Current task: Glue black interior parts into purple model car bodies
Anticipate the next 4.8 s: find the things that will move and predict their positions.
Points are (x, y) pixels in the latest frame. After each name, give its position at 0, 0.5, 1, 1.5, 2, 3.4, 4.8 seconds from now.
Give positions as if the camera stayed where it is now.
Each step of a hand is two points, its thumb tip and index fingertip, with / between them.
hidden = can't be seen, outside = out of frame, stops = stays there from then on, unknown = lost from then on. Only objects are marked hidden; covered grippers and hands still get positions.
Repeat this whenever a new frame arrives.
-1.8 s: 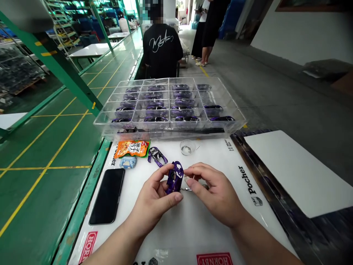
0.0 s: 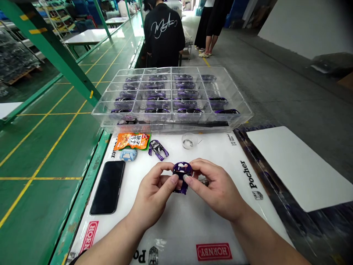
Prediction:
purple model car body: (181, 177) (182, 179) (182, 180) (184, 181) (185, 182) (181, 183) (171, 171)
left hand: (180, 175)/(176, 171) (180, 176)/(177, 171) (179, 176)/(178, 172) (179, 178)/(180, 174) (178, 178)/(180, 175) (176, 177)/(178, 173) (165, 165)/(164, 160)
right hand: (185, 176)/(181, 174) (186, 176)/(181, 175) (186, 176)/(183, 177) (188, 174)/(183, 175) (188, 173)/(183, 176) (186, 180)/(181, 181) (187, 186)/(187, 177)

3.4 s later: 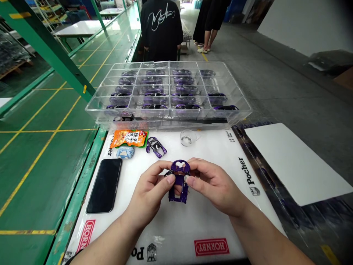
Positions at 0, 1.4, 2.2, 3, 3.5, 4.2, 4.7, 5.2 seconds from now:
purple model car body: (179, 180) (169, 169) (171, 167) (178, 162) (184, 167) (186, 168) (184, 165) (179, 168)
left hand: (174, 175)/(176, 170) (163, 162)/(162, 157) (171, 172)/(164, 160) (189, 185)/(183, 172) (190, 186)/(179, 174) (190, 187)/(177, 175) (186, 185)/(173, 172) (171, 167)/(173, 175)
right hand: (185, 177)/(179, 178) (185, 184)/(186, 174) (183, 172)/(183, 173) (178, 174)/(176, 178) (186, 172)/(185, 176) (189, 173)/(189, 178) (186, 177)/(178, 179) (186, 174)/(178, 181)

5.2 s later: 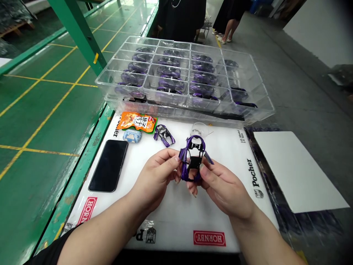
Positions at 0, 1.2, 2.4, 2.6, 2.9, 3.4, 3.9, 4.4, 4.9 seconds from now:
purple model car body: (193, 158) (189, 160) (191, 158) (192, 161) (193, 160) (192, 163) stops
left hand: (184, 156)/(184, 165) (196, 168)/(191, 172) (191, 159)/(191, 171) (192, 161)/(191, 172) (191, 161)/(190, 172) (191, 161)/(188, 174) (192, 162)/(192, 171) (193, 161)/(190, 173) (194, 163)/(188, 175)
right hand: (200, 165)/(189, 171) (207, 157)/(201, 173) (205, 158)/(192, 157) (203, 159)/(192, 162) (204, 160)/(195, 162) (201, 163)/(195, 167) (204, 163)/(196, 168) (203, 164)/(195, 169) (200, 165)/(196, 169)

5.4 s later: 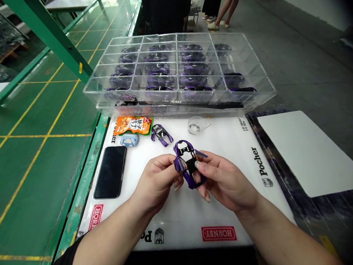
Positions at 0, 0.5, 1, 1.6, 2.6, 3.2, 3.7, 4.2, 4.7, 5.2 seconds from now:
purple model car body: (189, 163) (189, 163) (190, 161) (190, 162) (188, 162) (192, 153) (189, 152) (187, 150) (187, 151) (191, 158)
left hand: (191, 161)/(183, 173) (188, 161)/(183, 172) (187, 163)/(189, 170) (189, 168)/(189, 170) (188, 166)/(192, 166) (201, 173)/(200, 168) (194, 165)/(190, 151) (194, 162)/(191, 150) (190, 163)/(189, 145) (195, 173)/(192, 150)
right hand: (195, 163)/(192, 166) (195, 162)/(192, 166) (198, 158)/(192, 162) (198, 160)/(191, 161) (198, 161)/(191, 159) (197, 166)/(196, 159) (193, 171)/(195, 163) (193, 164)/(190, 159) (207, 174)/(205, 171) (221, 128)/(221, 131)

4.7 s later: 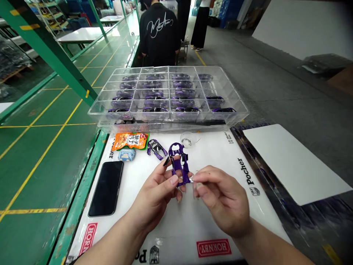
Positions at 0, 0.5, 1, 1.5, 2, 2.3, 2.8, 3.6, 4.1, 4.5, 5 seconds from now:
purple model car body: (179, 164) (182, 170) (175, 168) (182, 172) (177, 169) (178, 170) (182, 172) (183, 173) (183, 172) (182, 171) (180, 169)
wooden toothpick glue applicator: (196, 141) (196, 141) (196, 141) (196, 141) (197, 140) (203, 132) (192, 139) (191, 139) (192, 139) (196, 138) (189, 151)
left hand: (180, 175)/(180, 159) (184, 183)/(183, 163) (173, 169)/(174, 162) (179, 172)/(181, 162) (176, 166)/(179, 162) (177, 166)/(178, 162) (180, 169)/(182, 164) (182, 173)/(184, 165) (182, 172)/(184, 165) (182, 171)/(185, 164) (180, 170)/(183, 163)
right hand: (195, 184)/(192, 181) (208, 142)/(209, 145) (204, 141)/(207, 145) (207, 132)/(206, 134) (201, 138)/(199, 139) (207, 133)/(206, 134) (194, 138)/(193, 140) (193, 138)/(192, 139) (195, 137)/(195, 138) (201, 135)/(202, 136) (197, 148)/(197, 148)

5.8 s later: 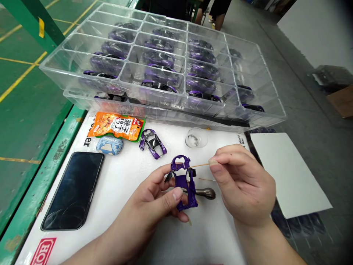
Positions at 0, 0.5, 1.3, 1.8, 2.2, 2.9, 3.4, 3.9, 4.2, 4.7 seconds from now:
wooden toothpick glue applicator: (200, 165) (199, 165) (202, 148) (205, 142) (201, 141) (205, 142) (193, 167) (184, 172) stops
right hand: (209, 162)/(212, 165) (208, 163)/(211, 165) (211, 147)/(210, 149) (214, 143)/(212, 143) (206, 141)/(204, 141) (213, 142)/(213, 142) (206, 165)/(208, 166) (193, 171)/(194, 171) (192, 170)/(192, 172) (192, 170)/(191, 172)

